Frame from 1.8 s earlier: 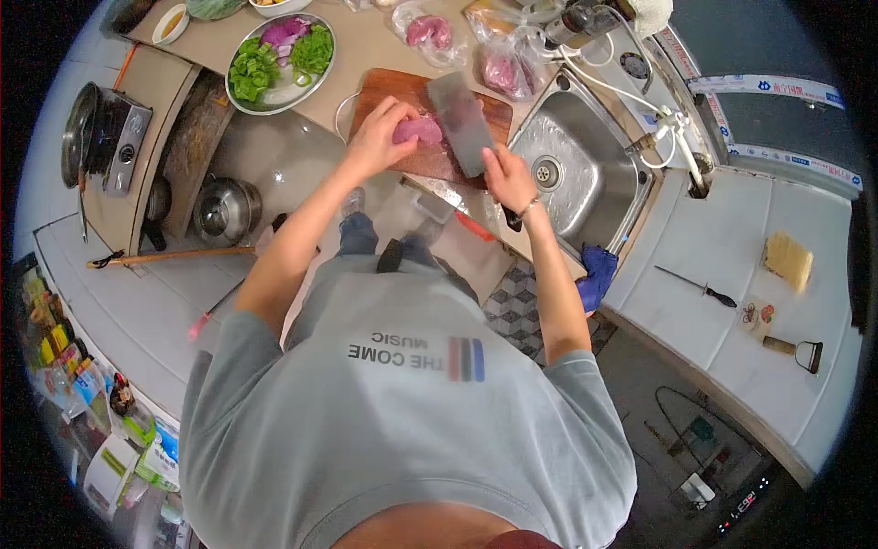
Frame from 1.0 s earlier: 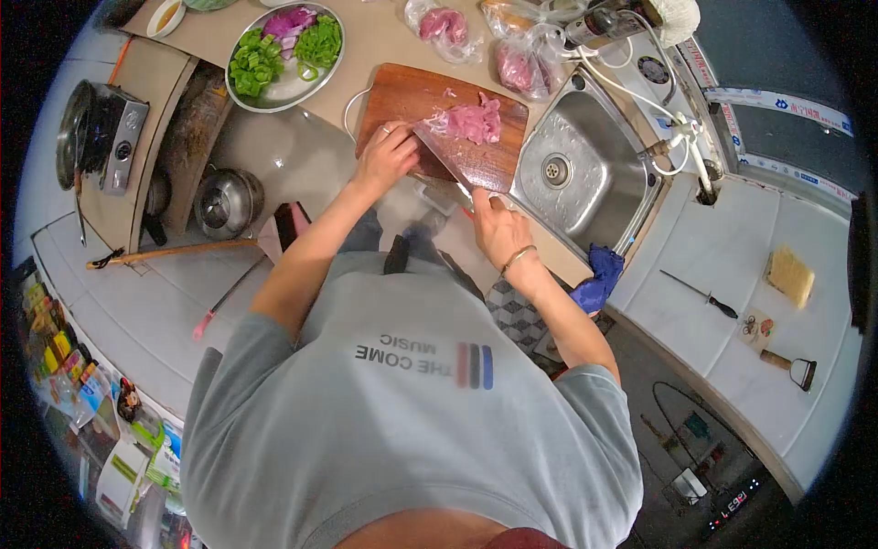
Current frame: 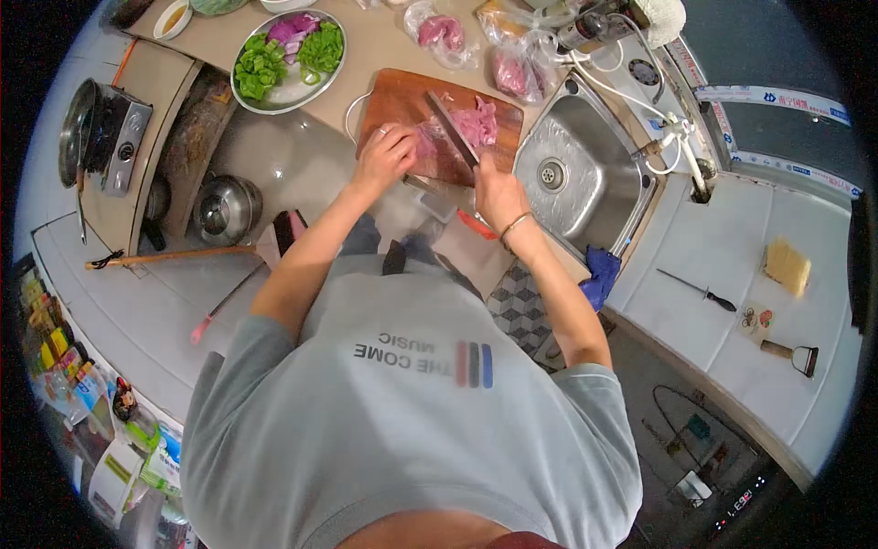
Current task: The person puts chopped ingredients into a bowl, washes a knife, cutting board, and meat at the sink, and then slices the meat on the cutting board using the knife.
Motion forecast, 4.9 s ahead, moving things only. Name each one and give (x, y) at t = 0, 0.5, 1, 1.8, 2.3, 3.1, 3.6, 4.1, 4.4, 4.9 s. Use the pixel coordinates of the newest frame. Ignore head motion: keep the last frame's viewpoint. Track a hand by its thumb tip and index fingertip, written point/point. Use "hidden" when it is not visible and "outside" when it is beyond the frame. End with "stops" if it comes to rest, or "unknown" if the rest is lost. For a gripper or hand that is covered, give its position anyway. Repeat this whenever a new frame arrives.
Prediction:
steel cleaver: (453, 132) (425, 140) (428, 131) (401, 121) (440, 145) (436, 138) (401, 119) (435, 152) (402, 121) (439, 150)
right hand: (481, 175)/(483, 166) (463, 187)/(462, 174) (460, 164)/(462, 151) (442, 160)/(441, 150) (481, 189)/(480, 176) (475, 177)/(474, 165) (440, 163)/(440, 154) (478, 195)/(477, 185) (437, 166)/(441, 158) (482, 193)/(479, 181)

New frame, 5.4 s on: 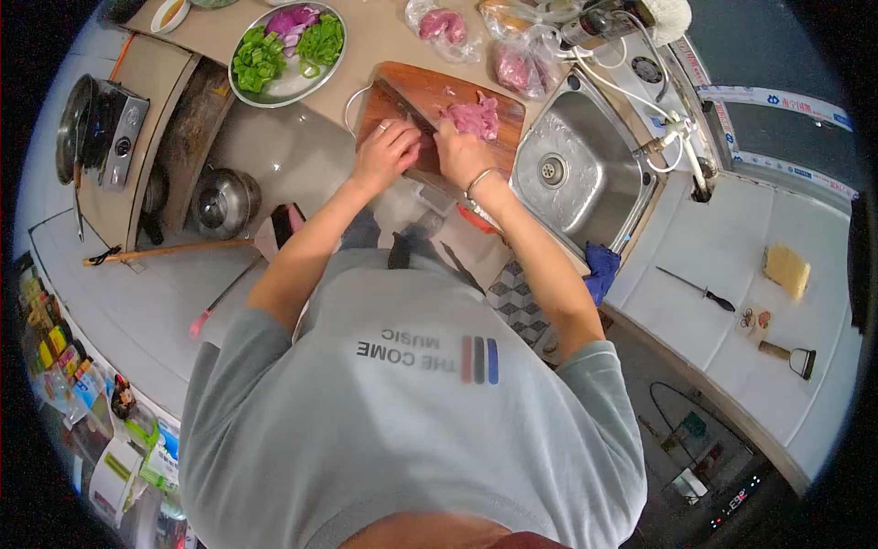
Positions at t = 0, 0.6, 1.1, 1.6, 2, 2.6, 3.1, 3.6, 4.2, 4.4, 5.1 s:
steel cleaver: (407, 107) (428, 144) (439, 86) (432, 143) (406, 127) (464, 114) (433, 156) (403, 105) (409, 128) (391, 111) (385, 106)
right hand: (444, 143)/(447, 133) (470, 188)/(468, 177) (456, 123)/(464, 117) (470, 177)/(472, 164) (445, 158)/(448, 147) (484, 150)/(490, 143) (479, 203)/(473, 189) (439, 144)/(441, 137) (447, 169)/(445, 158) (430, 149)/(429, 138) (429, 147)/(427, 136)

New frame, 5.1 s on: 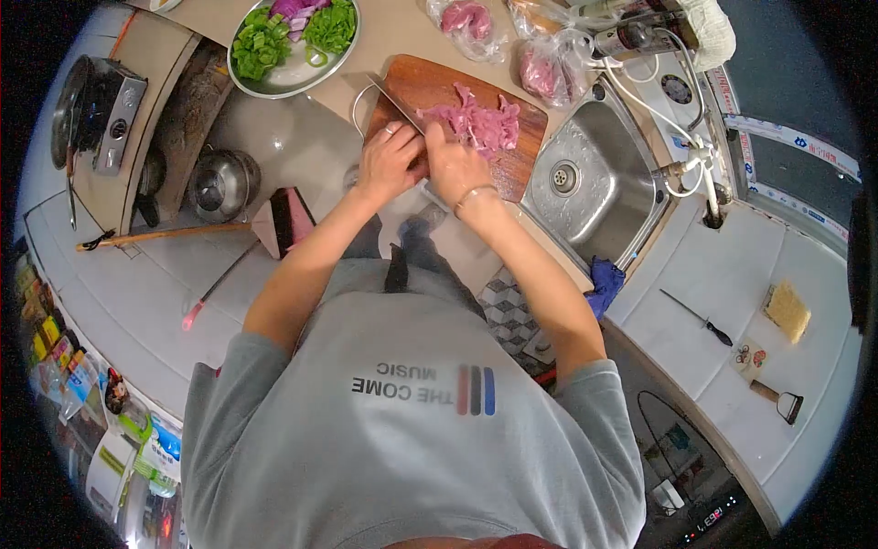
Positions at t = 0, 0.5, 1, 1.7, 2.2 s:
steel cleaver: (398, 106) (455, 146) (426, 138) (417, 128) (447, 159)
right hand: (443, 156)/(442, 142) (495, 202)/(493, 185) (467, 188)/(466, 174) (459, 171)/(460, 162) (487, 213)/(486, 196)

